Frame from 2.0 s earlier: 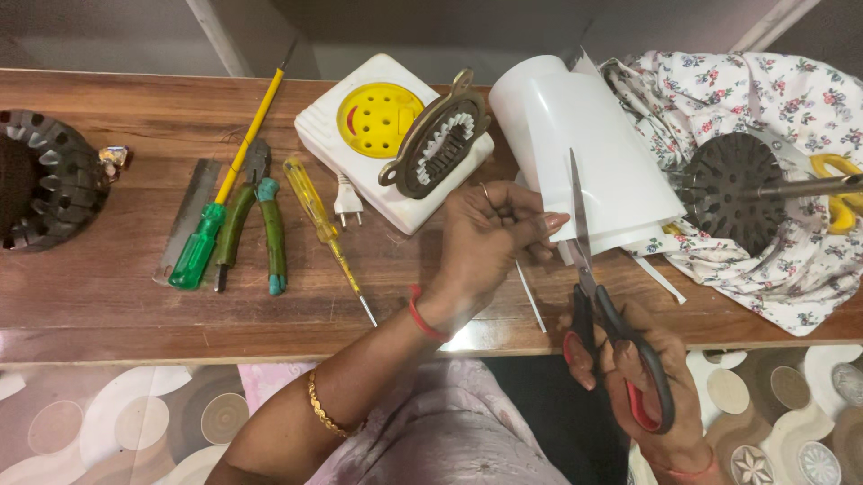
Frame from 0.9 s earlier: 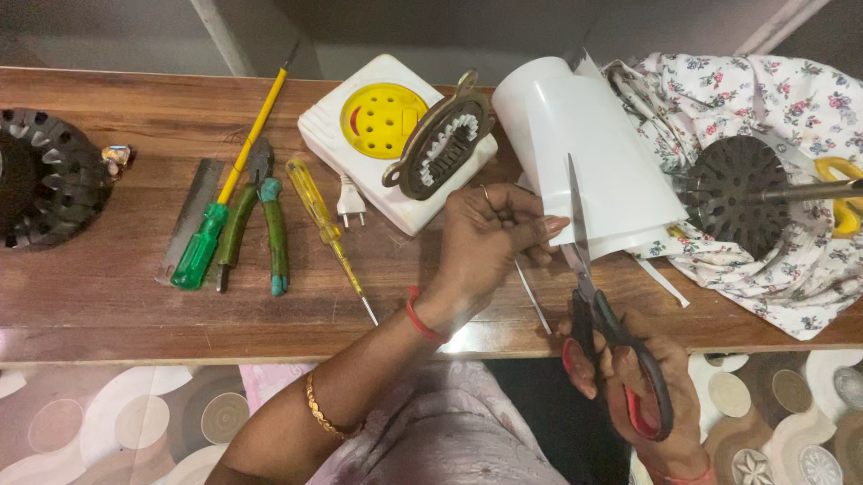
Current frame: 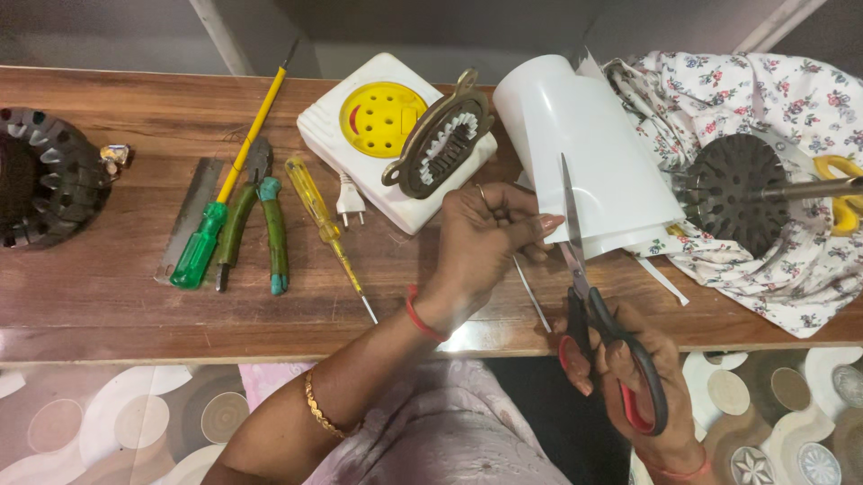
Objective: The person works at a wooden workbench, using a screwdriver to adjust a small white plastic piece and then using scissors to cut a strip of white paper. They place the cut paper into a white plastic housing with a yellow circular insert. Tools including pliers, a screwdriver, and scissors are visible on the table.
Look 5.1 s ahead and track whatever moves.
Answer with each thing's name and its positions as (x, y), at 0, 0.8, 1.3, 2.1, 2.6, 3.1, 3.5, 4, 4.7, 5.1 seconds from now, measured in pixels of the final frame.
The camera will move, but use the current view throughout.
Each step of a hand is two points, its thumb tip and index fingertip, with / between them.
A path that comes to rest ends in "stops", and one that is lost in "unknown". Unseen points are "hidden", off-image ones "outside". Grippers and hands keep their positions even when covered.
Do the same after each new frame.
black and red scissors: (588, 300) (587, 300) (587, 276) (568, 259) (572, 262) (580, 258) (569, 222) (516, 206) (555, 249) (560, 250)
rolled white insulation sheet: (585, 156) (583, 156) (589, 153) (572, 138) (566, 136) (576, 136) (561, 118) (519, 98) (553, 114) (557, 115)
small white rectangular piece: (556, 233) (557, 232) (557, 204) (535, 191) (533, 192) hidden hidden hidden (534, 178) (538, 181)
left hand: (552, 220)/(547, 215) (551, 220)/(546, 214) (555, 188)/(546, 185) (532, 180)/(522, 176) (529, 180)/(521, 179) (533, 192)/(525, 190) (549, 148)/(536, 146) (502, 127)/(487, 125) (533, 172)/(523, 165) (536, 174)/(527, 165)
right hand: (625, 346)/(579, 311) (630, 344)/(577, 310) (634, 316)/(575, 301) (619, 294)/(544, 286) (572, 303)/(568, 272) (578, 299)/(587, 256) (563, 266)/(555, 230) (510, 253)/(499, 214) (575, 295)/(554, 284) (580, 292)/(547, 267)

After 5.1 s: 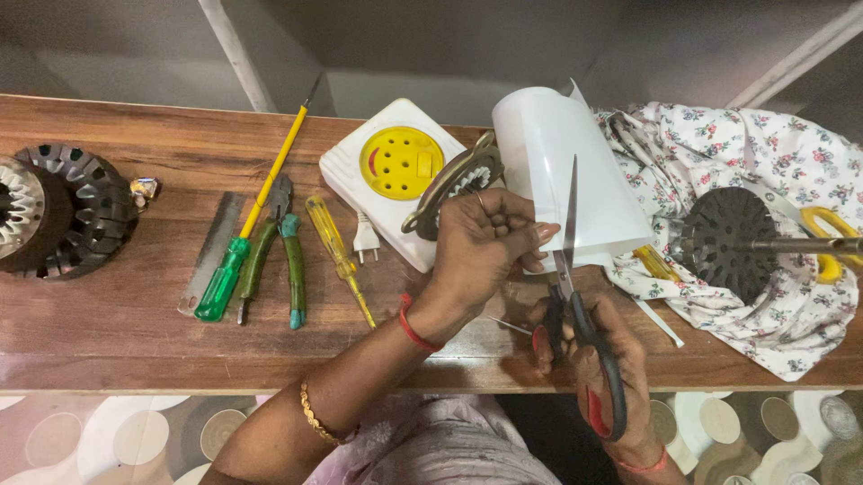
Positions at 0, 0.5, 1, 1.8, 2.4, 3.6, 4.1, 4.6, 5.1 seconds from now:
black and red scissors: (570, 300) (572, 299) (572, 299) (570, 300) (571, 300) (568, 302) (571, 301) (567, 302) (597, 322)
small white rectangular piece: (550, 233) (548, 233) (547, 231) (546, 230) (547, 231) (543, 230) (543, 234) (542, 236) (530, 249)
left hand: (548, 227)/(540, 218) (547, 227)/(537, 221) (546, 229)/(538, 223) (546, 228)/(538, 219) (545, 227)/(539, 220) (543, 226)/(536, 220) (541, 228)/(534, 220) (540, 226)/(534, 220) (529, 240)/(523, 233)
right hand: (590, 345)/(557, 313) (603, 345)/(556, 314) (599, 345)/(558, 329) (603, 349)/(562, 330) (602, 345)/(561, 328) (602, 351)/(560, 332) (601, 352)/(570, 339) (596, 351)/(566, 337) (606, 377)/(596, 323)

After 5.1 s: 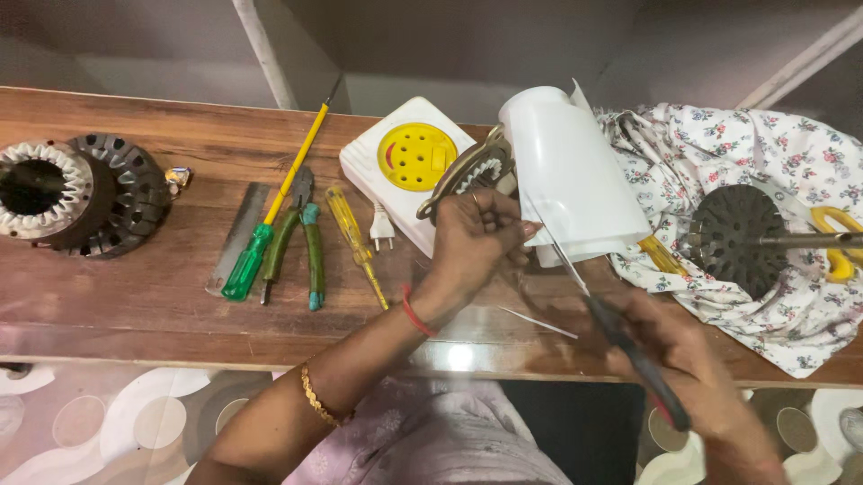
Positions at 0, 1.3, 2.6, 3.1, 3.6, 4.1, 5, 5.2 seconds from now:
black and red scissors: (600, 310) (645, 293) (678, 286) stops
rolled white insulation sheet: (572, 175) (572, 161) (554, 149) (554, 149) (552, 147) (572, 174) (585, 231) (585, 231)
small white rectangular piece: (535, 236) hidden (503, 269) stops
left hand: (535, 228)/(528, 221) (569, 259)/(588, 177) (510, 248)/(478, 127) (527, 265)/(487, 130) (523, 251)/(481, 128) (468, 212)/(469, 127) (488, 265)/(427, 138) (486, 278)/(430, 147)
right hand: (607, 359)/(599, 310) (644, 325)/(668, 295) (467, 239)/(481, 113) (480, 234)/(492, 109) (541, 227)/(551, 114) (573, 222)/(546, 151) (456, 253)/(439, 169) (459, 266)/(441, 177)

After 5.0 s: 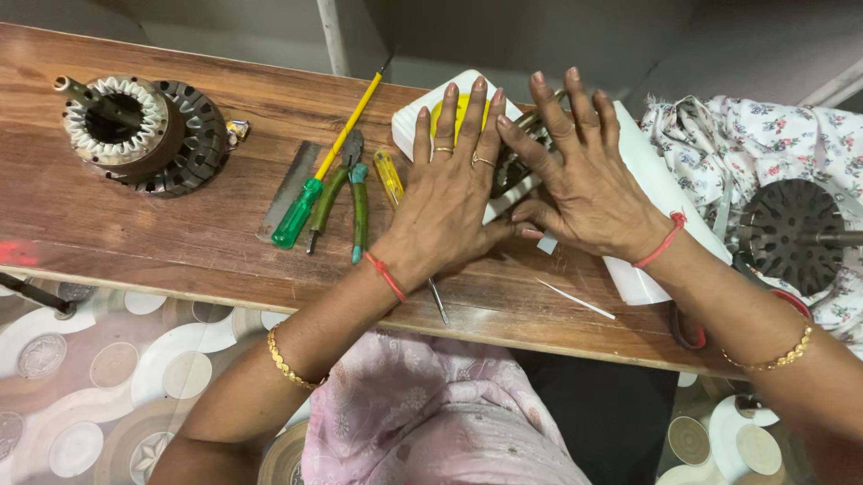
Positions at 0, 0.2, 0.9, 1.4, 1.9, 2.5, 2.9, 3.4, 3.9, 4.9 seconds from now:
rolled white insulation sheet: (647, 195) (647, 195) (647, 195) (627, 199) (625, 210) (619, 192) (687, 207) (704, 200) (670, 157) (671, 166)
left hand: (539, 229)/(493, 93) (534, 243)/(495, 102) (520, 226)/(493, 110) (527, 234)/(515, 178) (603, 241)/(579, 201) (634, 300)/(573, 153) (646, 298)/(608, 148) (572, 224)/(551, 190) (563, 230)/(555, 166) (547, 187)/(556, 147)
right hand: (507, 215)/(500, 127) (509, 228)/(502, 134) (514, 216)/(501, 131) (595, 246)/(642, 134) (597, 233)/(663, 138) (674, 191)/(661, 164) (691, 210)/(679, 164) (711, 217)/(764, 125) (677, 173)/(748, 61) (568, 267)/(560, 250)

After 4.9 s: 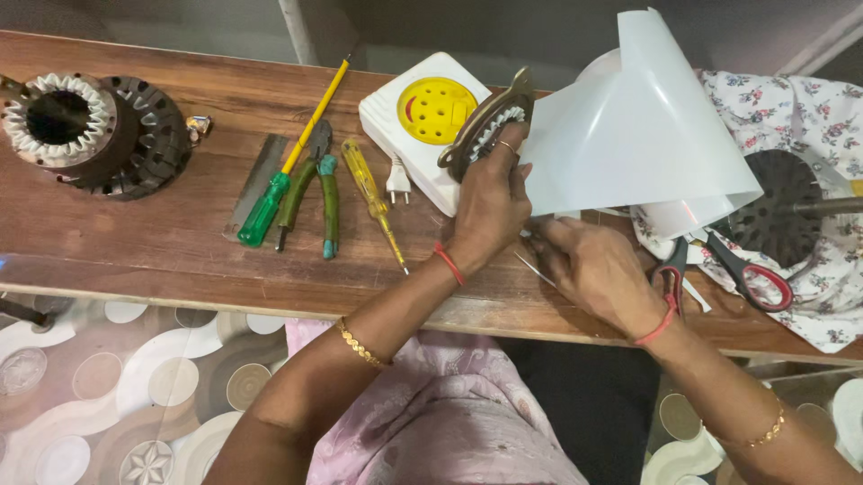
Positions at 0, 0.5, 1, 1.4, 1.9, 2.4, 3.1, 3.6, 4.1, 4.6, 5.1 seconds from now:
black and red scissors: (704, 251) (704, 251) (704, 251) (704, 251) (704, 251) (704, 251) (704, 251) (704, 251) (692, 252) (680, 247) (688, 265)
rolled white insulation sheet: (641, 141) (642, 141) (636, 141) (633, 144) (636, 136) (635, 135) (630, 137) (632, 142) (627, 151) stops
small white rectangular piece: (527, 233) (541, 247) (546, 251) (556, 217) (550, 203) (546, 215) stops
left hand: (520, 170)/(526, 127) (525, 169)/(529, 126) (525, 173)/(522, 127) (533, 178)/(529, 143) (543, 184)/(540, 126) (549, 215)/(553, 162) (548, 218)/(542, 150) (550, 216)/(541, 152) (551, 222)/(543, 164) (551, 219)/(546, 164) (552, 218)/(541, 194)
right hand: (543, 252)/(534, 235) (539, 261)/(548, 234) (540, 265)/(555, 243) (573, 218)/(572, 209) (563, 202)/(557, 190) (557, 200)/(559, 191) (573, 202)/(580, 198) (619, 252)/(631, 246) (660, 265)/(700, 241) (648, 280)/(708, 253) (669, 289)/(707, 263)

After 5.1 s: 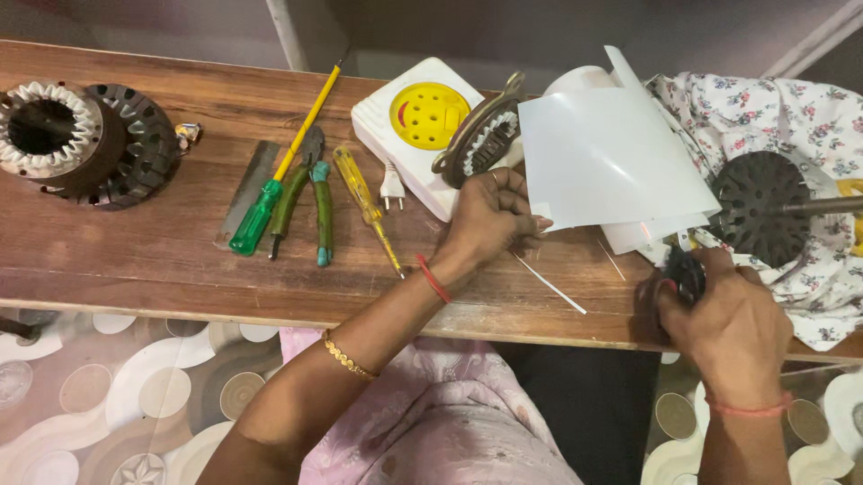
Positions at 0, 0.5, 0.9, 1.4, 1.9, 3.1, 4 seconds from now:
black and red scissors: (682, 267) (835, 283) (615, 352) (624, 354) (621, 358) (587, 287) (584, 283)
left hand: (547, 221)/(535, 198) (549, 220)/(538, 196) (541, 223)/(538, 195) (547, 220)/(541, 192) (547, 221)/(539, 191) (548, 217)/(542, 170) (548, 219)/(544, 164)
right hand: (663, 291)/(700, 264) (751, 324)/(794, 283) (636, 386)/(613, 358) (636, 393)/(628, 375) (635, 398)/(625, 381) (598, 317)/(585, 313) (617, 318)/(580, 305)

